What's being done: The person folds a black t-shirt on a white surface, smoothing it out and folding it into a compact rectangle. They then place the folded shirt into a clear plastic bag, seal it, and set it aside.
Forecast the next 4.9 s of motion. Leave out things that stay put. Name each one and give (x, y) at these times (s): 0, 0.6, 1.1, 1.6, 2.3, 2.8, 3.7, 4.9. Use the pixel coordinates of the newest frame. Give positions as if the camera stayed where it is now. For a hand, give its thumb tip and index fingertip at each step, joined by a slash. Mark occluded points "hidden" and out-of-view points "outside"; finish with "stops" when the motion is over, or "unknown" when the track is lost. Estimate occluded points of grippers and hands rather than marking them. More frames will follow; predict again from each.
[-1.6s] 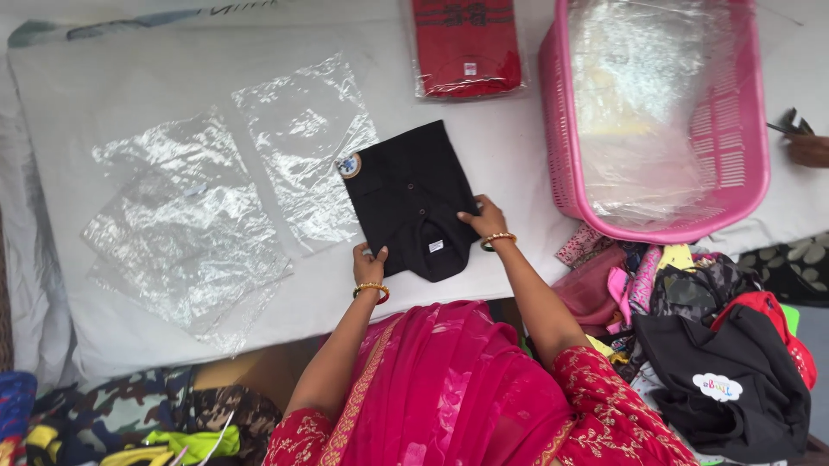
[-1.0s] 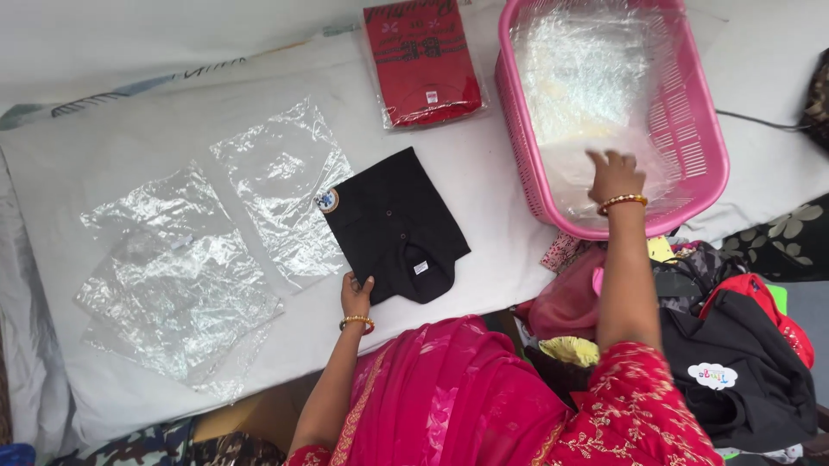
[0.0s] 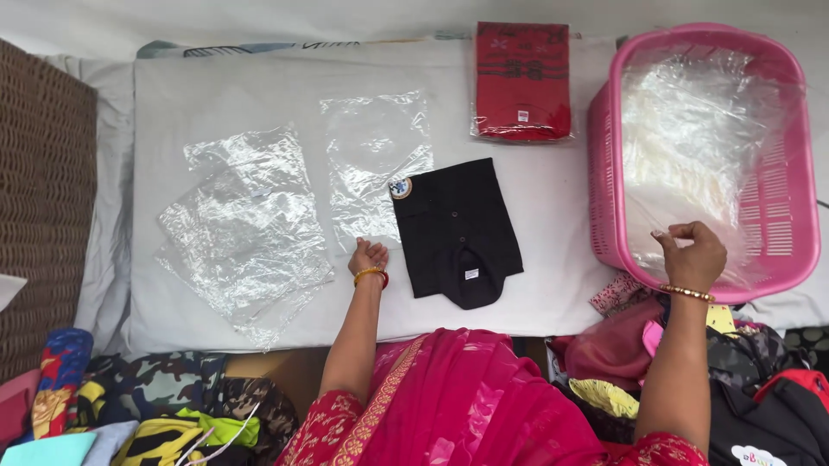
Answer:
clear plastic bag: (376, 175) (370, 178) (456, 215) (417, 206) (386, 199) (350, 217) (207, 260) hidden
stack of clear plastic bags: (246, 233) (246, 233) (246, 233) (246, 224) (221, 243) (223, 235) (194, 259) (247, 247)
left hand: (361, 237)/(369, 242) (337, 219)/(335, 188) (238, 283)/(223, 262) (242, 280)/(220, 272) (293, 268)/(271, 259) (184, 294)/(193, 290) (210, 290)/(210, 292) (359, 285)/(336, 264)
right hand: (654, 235)/(672, 238) (640, 220)/(653, 205) (418, 221)/(414, 215) (463, 210)/(474, 172) (449, 234)/(449, 231) (385, 245)/(389, 238) (316, 285)/(319, 270) (473, 232)/(482, 223)

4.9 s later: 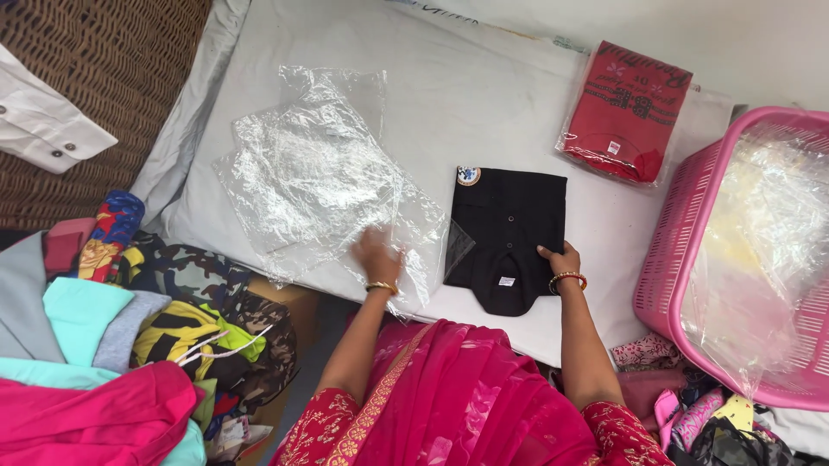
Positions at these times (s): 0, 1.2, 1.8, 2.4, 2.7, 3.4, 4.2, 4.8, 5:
stack of clear plastic bags: (324, 181) (313, 159) (322, 167) (304, 181) (308, 175) (323, 155) (247, 163) (255, 159) (255, 159)
left hand: (410, 255)/(397, 228) (260, 160)/(265, 167) (318, 167)/(293, 168) (253, 217)/(245, 217) (258, 203)/(244, 197) (297, 150)/(275, 138) (210, 178)/(179, 160) (478, 268)/(464, 236) (478, 268)/(459, 234)
right hand: (537, 247)/(547, 242) (535, 253)/(547, 249) (530, 254)/(544, 251) (527, 255)/(539, 250) (525, 252)/(537, 247) (526, 249)/(540, 246) (536, 257)/(553, 251) (712, 264)/(734, 250) (694, 331)/(721, 298)

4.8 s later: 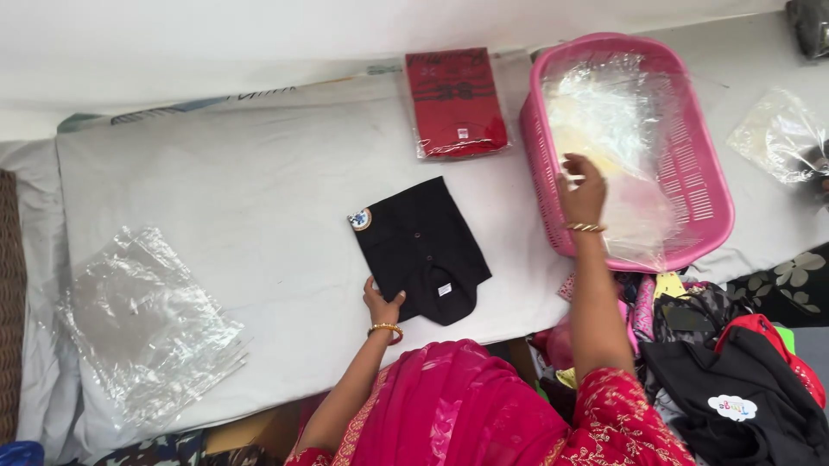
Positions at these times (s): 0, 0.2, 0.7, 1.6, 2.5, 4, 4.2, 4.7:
black collared t-shirt: (420, 250) (420, 250) (420, 250) (420, 250) (401, 251) (406, 204) (349, 226) (340, 240)
clear plastic bag: hidden hidden (612, 181) (378, 236) (281, 234) stops
left hand: (400, 293)/(370, 275) (399, 293)/(365, 275) (375, 305)/(352, 290) (304, 300)/(292, 286) (388, 291)/(360, 280) (325, 323)/(294, 319) (327, 317)/(303, 318) (327, 321)/(310, 319)
right hand: (552, 180)/(559, 161) (581, 233)/(582, 196) (565, 206)/(560, 196) (429, 220)/(429, 204) (419, 252)/(427, 246) (414, 233)/(409, 209) (358, 247)/(353, 224) (356, 246)/(359, 213)

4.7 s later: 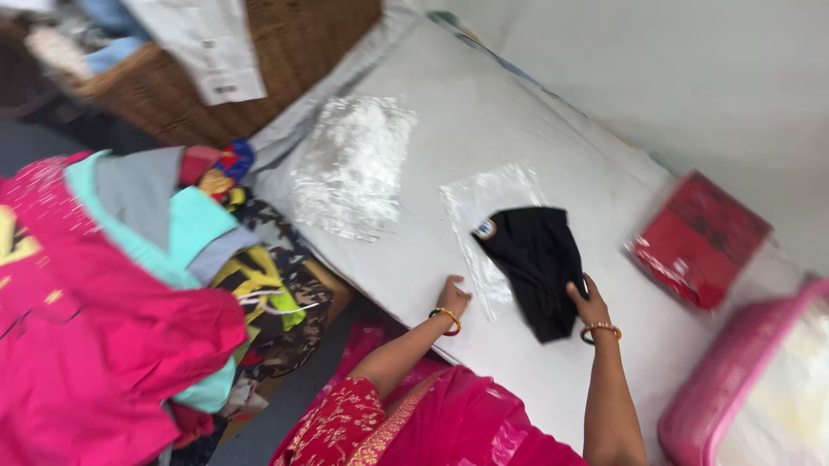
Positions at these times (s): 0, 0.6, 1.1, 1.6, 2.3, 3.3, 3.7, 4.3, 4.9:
black collared t-shirt: (534, 267) (542, 286) (545, 280) stops
clear plastic bag: hidden hidden hidden hidden outside (577, 300) (366, 181) (369, 149) (393, 174)
left hand: (475, 299)/(466, 283) (513, 314)/(499, 300) (512, 334)/(510, 326) (514, 331)/(509, 324) (514, 335)/(507, 327) (498, 303)/(485, 274) (361, 190)/(362, 187) (356, 180)/(352, 179) (407, 145)/(405, 142)
right hand: (561, 286)/(584, 271) (617, 340)/(633, 330) outside outside outside/(754, 464) (540, 268)/(563, 255) (583, 298)/(616, 282) (545, 287)/(567, 265) (492, 282)/(496, 259)

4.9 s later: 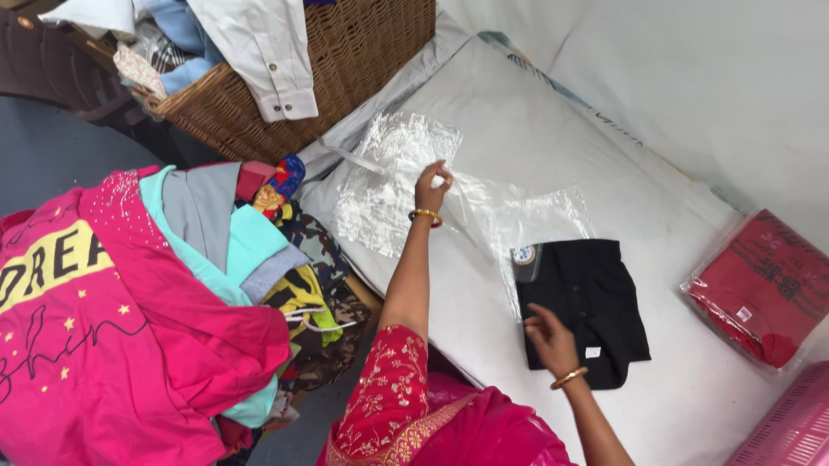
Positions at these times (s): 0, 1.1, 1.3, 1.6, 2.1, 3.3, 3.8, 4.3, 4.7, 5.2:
black collared t-shirt: (580, 308) (580, 308) (580, 308) (580, 308) (580, 308) (580, 308) (580, 308) (580, 308) (596, 319) (586, 319)
stack of clear plastic bags: (391, 181) (391, 181) (391, 181) (391, 181) (391, 181) (412, 197) stops
clear plastic bag: (434, 207) (487, 320) (503, 315) (535, 305) (551, 295) (559, 285) (543, 300) (511, 297) (515, 293) (511, 290)
left hand: (450, 179)/(448, 176) (461, 272)/(473, 268) (427, 243)/(423, 244) (411, 224)/(407, 233) (459, 205)/(456, 202) (450, 160)/(457, 126) (373, 197)/(368, 176) (488, 276)/(496, 265) (492, 312)/(486, 280) (531, 373)/(559, 356)
right hand: (533, 325)/(539, 301) (523, 333)/(509, 308) (539, 310)/(534, 307) (572, 299)/(569, 291) (592, 290)/(593, 282) (600, 289)/(602, 280) (601, 282)/(619, 265) (555, 308)/(576, 284) (610, 307)/(639, 292) (623, 348)/(641, 344)

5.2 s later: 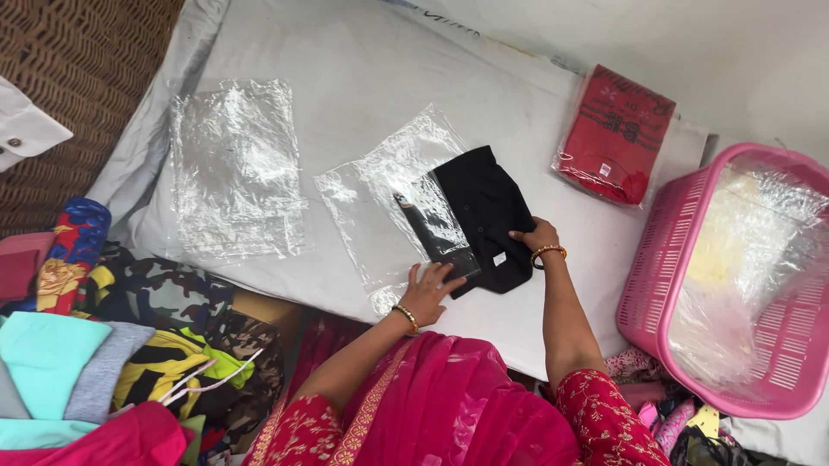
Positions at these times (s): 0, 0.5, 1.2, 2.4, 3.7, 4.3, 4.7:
black collared t-shirt: (474, 220) (497, 234) (500, 237) (515, 261) (555, 279) stops
clear plastic bag: (414, 168) (414, 168) (414, 168) (414, 168) (438, 181) (432, 181) (465, 149)
clear plastic bag: (392, 233) (384, 189) (383, 194) (270, 163) hidden hidden hidden
left hand: (442, 300)/(459, 274) (412, 276)/(430, 262) (495, 278)/(470, 249) (272, 137)/(286, 126) (454, 239)/(463, 229) (477, 245)/(500, 223) (483, 146)/(486, 145)
right hand: (510, 235)/(524, 223) (534, 259)/(541, 246) (529, 253)/(529, 226) (527, 282)/(536, 259) (559, 300)/(574, 281) stops

